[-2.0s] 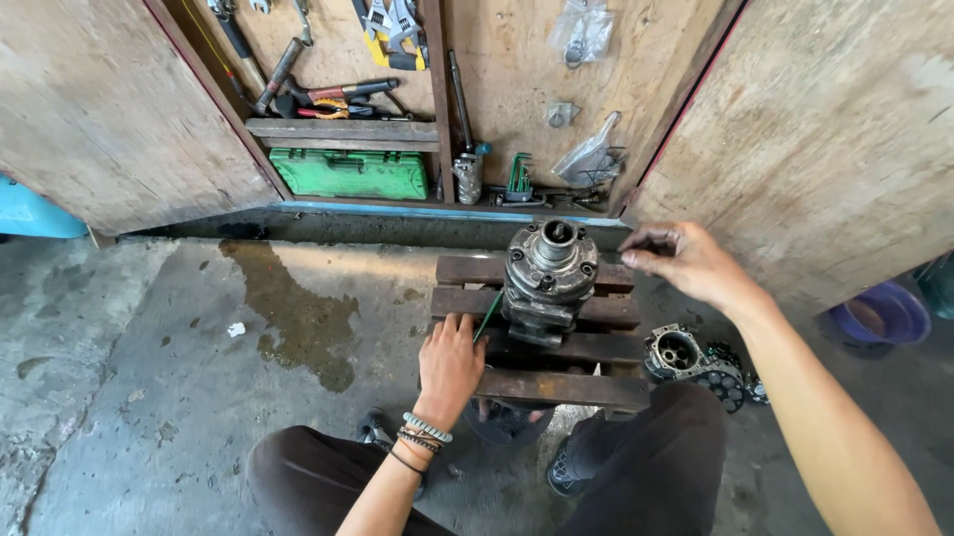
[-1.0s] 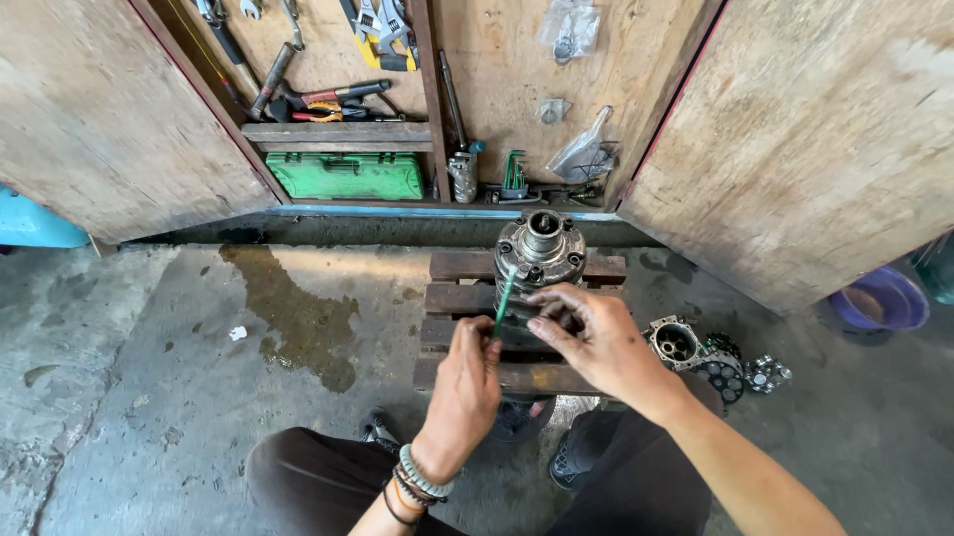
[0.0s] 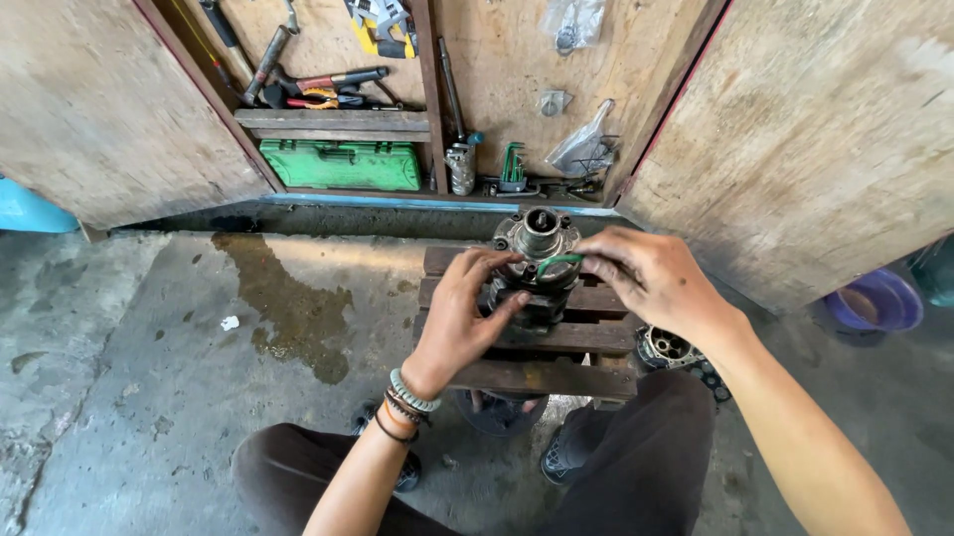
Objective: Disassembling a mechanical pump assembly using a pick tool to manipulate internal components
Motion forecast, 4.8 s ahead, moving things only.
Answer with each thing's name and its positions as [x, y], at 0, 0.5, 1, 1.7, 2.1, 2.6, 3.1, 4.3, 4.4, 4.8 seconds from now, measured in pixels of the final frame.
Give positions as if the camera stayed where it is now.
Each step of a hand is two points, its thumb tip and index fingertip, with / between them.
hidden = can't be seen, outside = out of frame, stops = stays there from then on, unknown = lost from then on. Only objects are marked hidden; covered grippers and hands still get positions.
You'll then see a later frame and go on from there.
green L-shaped hex key: [568, 258] [556, 251] [553, 254] [551, 265] [555, 252] [551, 247] [553, 263] [568, 199] [567, 200] [568, 268]
left hand: [528, 298]/[520, 257] [532, 286]/[529, 267] [527, 282]/[528, 267] [522, 278]/[529, 261] [527, 281]/[527, 266] stops
right hand: [592, 259]/[576, 251] [573, 254]/[567, 252] [573, 256]/[560, 247] [573, 287]/[555, 269] [586, 252]/[568, 239] [589, 252]/[560, 233] [577, 273]/[566, 267] [588, 222]/[575, 210] [588, 230]/[572, 215] [582, 289]/[580, 292]

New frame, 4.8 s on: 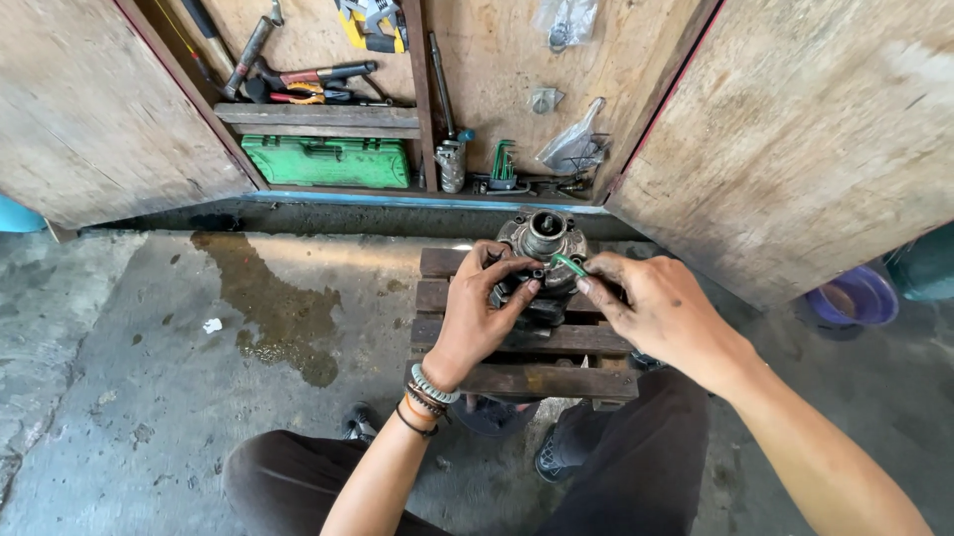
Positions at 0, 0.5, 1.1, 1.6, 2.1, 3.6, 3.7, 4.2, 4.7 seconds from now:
green L-shaped hex key: [575, 268] [628, 252] [607, 231] [607, 232] [604, 225] [592, 277] [588, 279] [581, 285] [575, 285]
left hand: [537, 284]/[541, 263] [528, 312]/[496, 190] [554, 322]/[518, 213] [532, 323]/[498, 199] [551, 314]/[523, 203] [535, 324]/[504, 226] [534, 323]/[501, 225] [535, 326]/[502, 224] [542, 328]/[503, 223]
right hand: [591, 289]/[588, 292] [615, 260]/[607, 269] [559, 234]/[570, 241] [554, 252]/[580, 242] [540, 237]/[592, 209] [539, 292]/[561, 287] [545, 292]/[562, 294] [565, 294]/[559, 282] [566, 292]/[559, 287]

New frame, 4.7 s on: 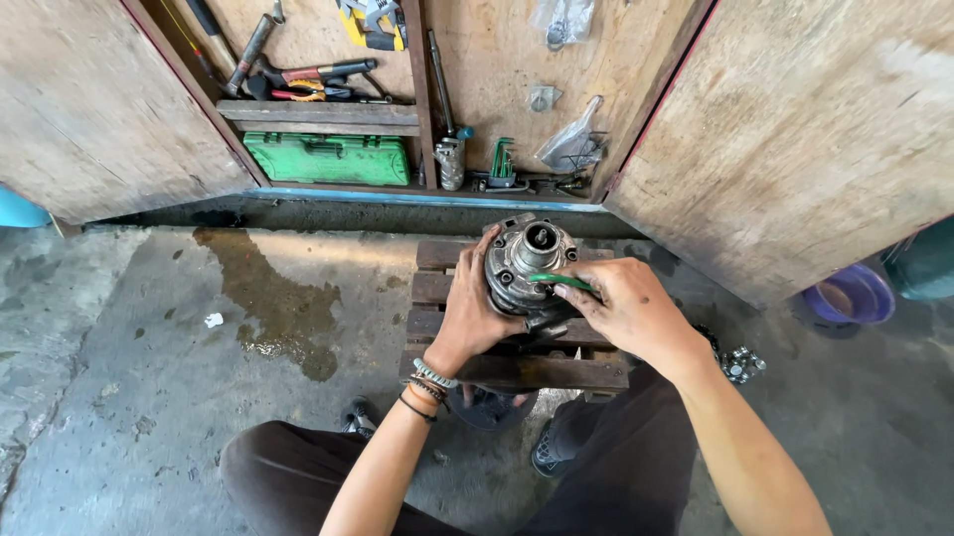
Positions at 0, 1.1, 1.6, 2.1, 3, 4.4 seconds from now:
green L-shaped hex key: [569, 280] [563, 280] [565, 280] [555, 287] [558, 306] [560, 305]
right hand: [561, 287]/[554, 282] [564, 295]/[562, 291] [571, 293]/[561, 281] [582, 287]/[565, 271] [582, 290]/[556, 270] [578, 294]/[561, 267]

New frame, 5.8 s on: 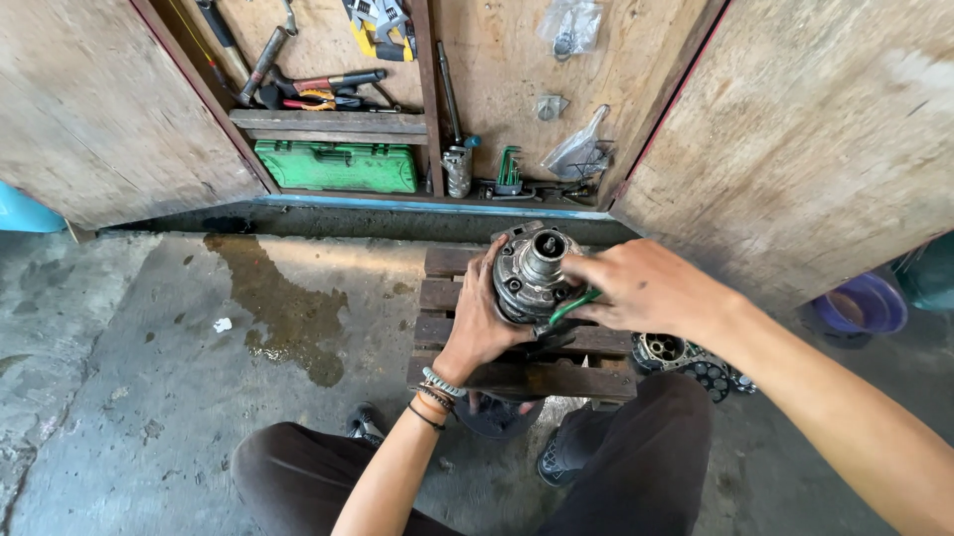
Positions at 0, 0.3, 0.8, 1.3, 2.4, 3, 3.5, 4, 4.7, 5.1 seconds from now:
green L-shaped hex key: [575, 304] [595, 263] [573, 276] [573, 275] [579, 300] [582, 270] [571, 273] [572, 278] [582, 286] [587, 279]
left hand: [544, 330]/[508, 230] [543, 332]/[507, 231] [543, 330]/[507, 230] [543, 330]/[504, 229] [565, 300]/[555, 287] stops
right hand: [583, 298]/[561, 264] [622, 273]/[596, 241] [608, 278]/[564, 249] [598, 279]/[569, 255] [584, 316]/[590, 322] [624, 280]/[587, 250] [601, 275]/[571, 252] [614, 282]/[580, 258] [590, 310]/[584, 291] [604, 283]/[597, 270]

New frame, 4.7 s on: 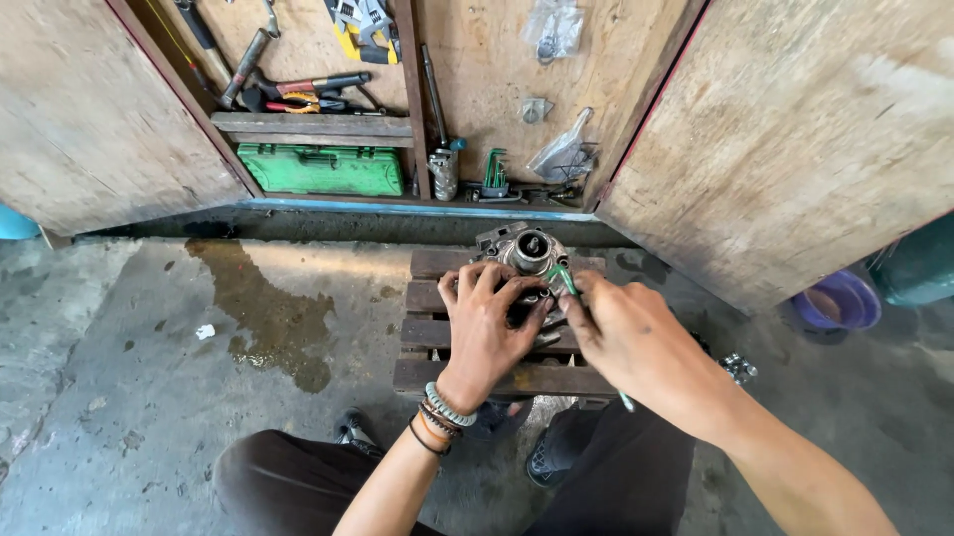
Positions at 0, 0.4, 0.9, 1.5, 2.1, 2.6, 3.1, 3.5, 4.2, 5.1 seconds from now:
green L-shaped hex key: [569, 283] [574, 276] [561, 274] [555, 275] [547, 290] [567, 269] [570, 273] [560, 274] [549, 296] [563, 273]
right hand: [577, 306]/[572, 287] [591, 280]/[584, 267] [598, 279]/[567, 258] [600, 282]/[563, 259] [558, 338]/[562, 295] [589, 283]/[581, 266] [584, 274]/[582, 266] [575, 277]/[572, 265] [555, 341]/[561, 325] [582, 276]/[575, 267]

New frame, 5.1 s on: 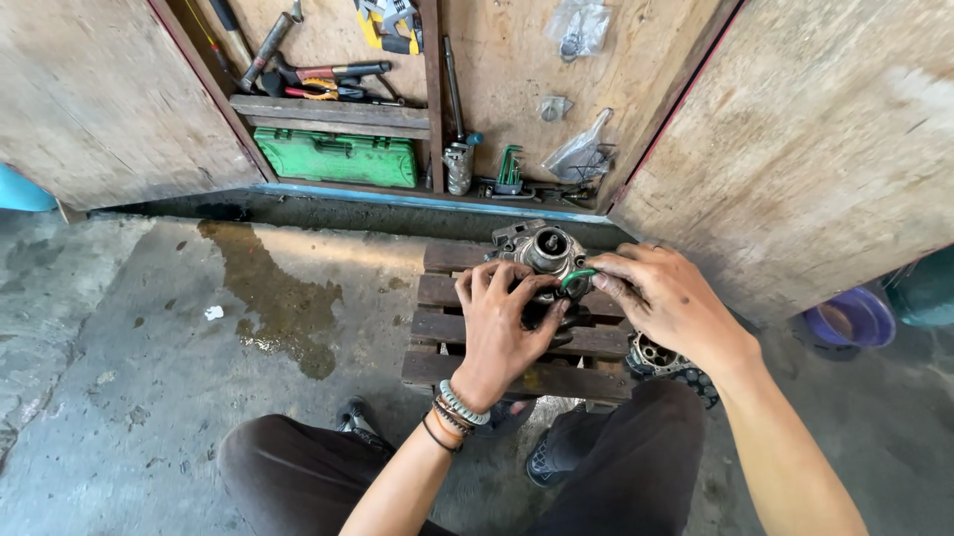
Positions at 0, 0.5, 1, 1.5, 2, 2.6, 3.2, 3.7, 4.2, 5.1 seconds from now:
green L-shaped hex key: [580, 274] [573, 273] [560, 291] [578, 277] [576, 276] [571, 274] [557, 292] [582, 271] [579, 275] [574, 277]
right hand: [599, 278]/[592, 268] [601, 283]/[579, 260] [573, 342]/[579, 310] [584, 304]/[581, 294] [600, 282]/[590, 270] [606, 281]/[576, 256] [567, 334]/[574, 314] [606, 281]/[605, 270] [612, 284]/[584, 257] [617, 294]/[588, 265]

